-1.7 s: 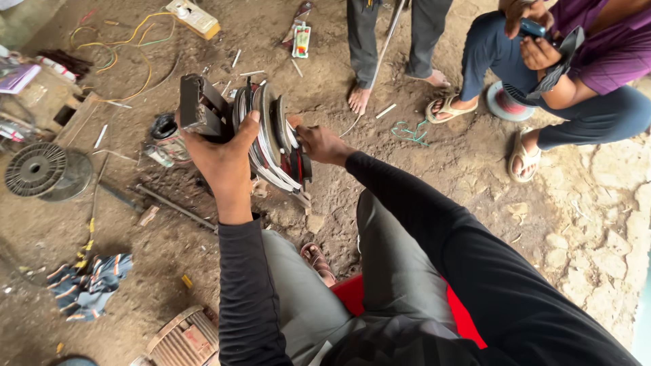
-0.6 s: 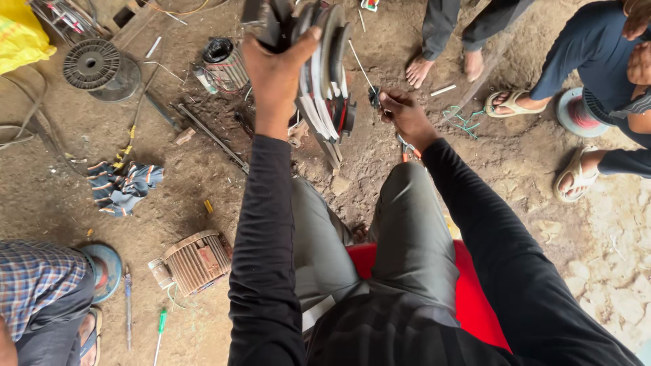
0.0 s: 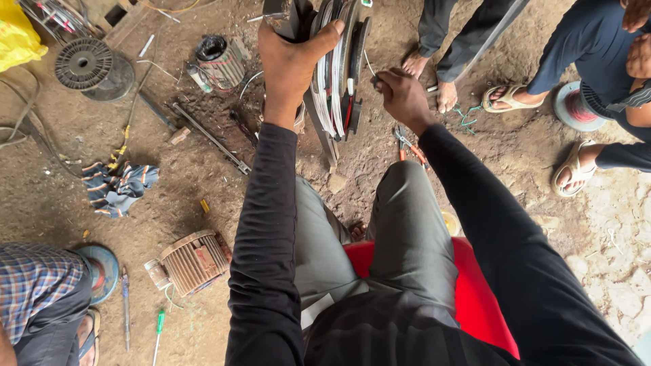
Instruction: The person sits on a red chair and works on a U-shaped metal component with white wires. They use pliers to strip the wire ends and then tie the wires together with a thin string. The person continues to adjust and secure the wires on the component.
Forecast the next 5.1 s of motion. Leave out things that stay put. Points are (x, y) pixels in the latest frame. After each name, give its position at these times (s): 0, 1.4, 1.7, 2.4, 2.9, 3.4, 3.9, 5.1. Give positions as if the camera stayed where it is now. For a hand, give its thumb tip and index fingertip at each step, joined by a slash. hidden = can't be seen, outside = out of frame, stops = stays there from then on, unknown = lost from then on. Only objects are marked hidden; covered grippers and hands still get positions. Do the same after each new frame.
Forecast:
metal coil-winding frame with white wire coils: (332, 67) hidden hidden (331, 54) (332, 54) (330, 61) (321, 57) (352, 58)
small dark cloth pad: (376, 82) (349, 138) (349, 197) (348, 194) (347, 192) (345, 197) (343, 201) hidden
long white wire strand: (368, 63) hidden (342, 160) (345, 160) (346, 160) (344, 162) (342, 164) hidden
right hand: (379, 84)/(376, 84) (357, 139)/(354, 139) (354, 196)/(363, 200) (365, 65)/(366, 60) (362, 196)/(352, 195) (382, 69)/(387, 67) (365, 203)/(354, 201) (422, 67)/(414, 50)

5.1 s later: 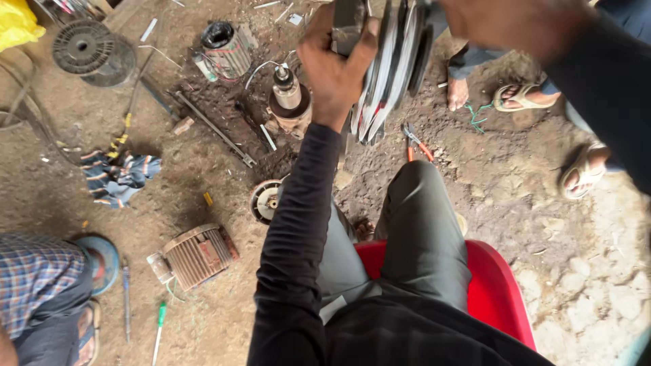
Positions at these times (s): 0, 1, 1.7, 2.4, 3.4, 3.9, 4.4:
metal coil-winding frame with white wire coils: (391, 63) (406, 58) (387, 58) (407, 64) (415, 57) (403, 50) (413, 50)
long white wire strand: hidden hidden (365, 143) (492, 58) (412, 111) (372, 138) hidden
left hand: (374, 27)/(364, 18) (383, 18)/(375, 17) (365, 15)/(350, 19) (390, 32)/(381, 17) (404, 21)/(392, 2) (389, 10)/(377, 6) (395, 17)/(383, 2)
right hand: (450, 71)/(444, 53) (448, 45)/(451, 39) (374, 160)/(369, 159) (407, 88)/(404, 84) (428, 68)/(431, 37) (378, 161)/(377, 160) unknown

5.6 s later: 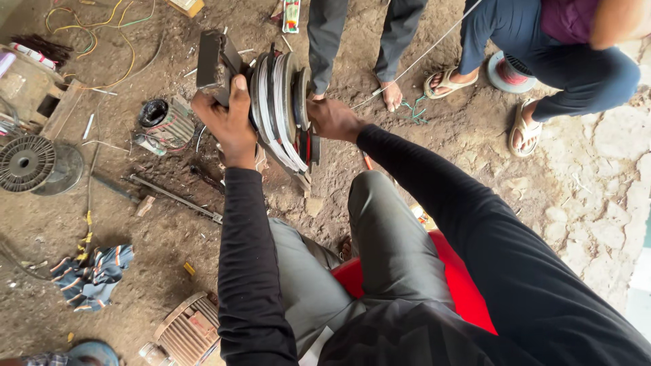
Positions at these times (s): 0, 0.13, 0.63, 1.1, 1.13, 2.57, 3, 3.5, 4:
metal coil-winding frame with white wire coils: (275, 110) (275, 109) (281, 112) (279, 113) (278, 112) (285, 106) (265, 95) (268, 103) (261, 104)
small dark cloth pad: hidden hidden hidden hidden hidden (322, 188) (320, 185) (317, 225) hidden
long white wire strand: (392, 83) (391, 84) (389, 99) (389, 100) (389, 99) (415, 160) (425, 149) (401, 187) hidden
left hand: (243, 85)/(216, 85) (244, 86)/(216, 85) (251, 92)/(225, 92) (245, 90)/(226, 89) (245, 92)/(223, 88) (250, 54)/(246, 60) (215, 54)/(210, 71) (226, 63)/(197, 63) (229, 81)/(221, 73)
right hand: (313, 115)/(314, 113) (313, 114)/(312, 109) (320, 123)/(317, 117) (320, 116)/(319, 114) (321, 115)/(319, 113) (337, 197)/(331, 191) (329, 193)/(327, 187) (330, 230)/(328, 230) (305, 56)/(304, 47)

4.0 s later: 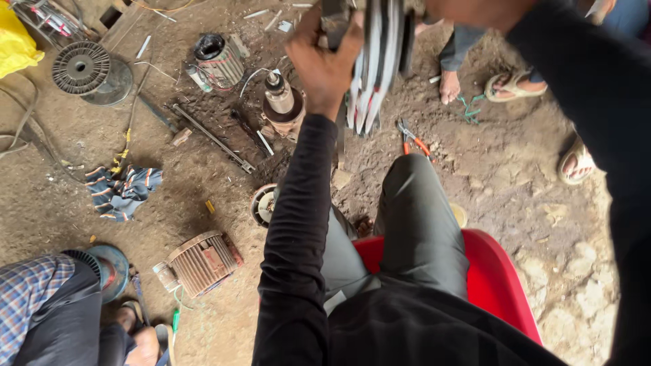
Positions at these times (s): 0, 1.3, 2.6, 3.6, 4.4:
long white wire strand: hidden hidden hidden (517, 43) (529, 101)
left hand: (355, 21)/(345, 11) (346, 36)/(326, 33) (346, 35)/(318, 31) (340, 32)/(328, 27) (361, 27)/(336, 23)
right hand: (425, 18)/(427, 8) (411, 54)/(411, 18) unknown

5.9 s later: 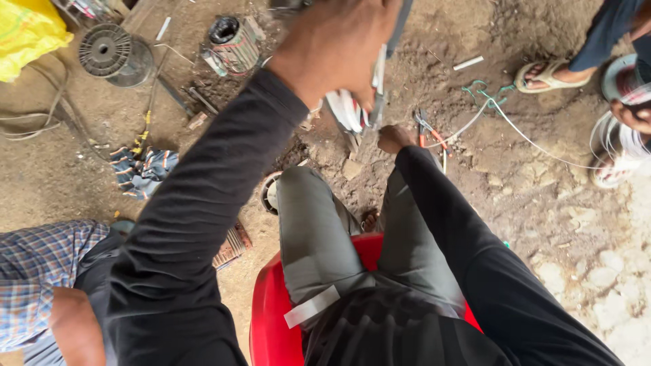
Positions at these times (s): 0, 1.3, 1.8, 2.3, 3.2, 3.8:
metal coil-winding frame with white wire coils: (354, 102) hidden hidden hidden (337, 70) (340, 75)
small dark cloth pad: hidden (377, 134) (376, 139) (385, 115) (383, 65) (375, 70)
long white wire strand: (466, 126) hidden hidden hidden (476, 137) (482, 131)
right hand: (380, 139)/(380, 137) (388, 121)/(375, 123) (377, 128)/(372, 129) (385, 114)/(385, 103) (401, 56)/(388, 66) (378, 68)/(376, 60)

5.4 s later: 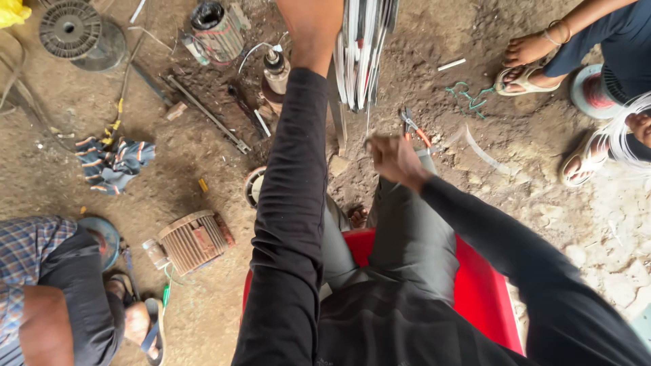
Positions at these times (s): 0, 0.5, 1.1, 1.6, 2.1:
long white wire strand: (480, 150) (464, 157) (445, 164) (485, 60) (365, 130)
right hand: (374, 145)/(368, 150) (426, 8)/(427, 8) (371, 144)/(371, 148) (424, 42)/(421, 44) (384, 154)/(380, 158)

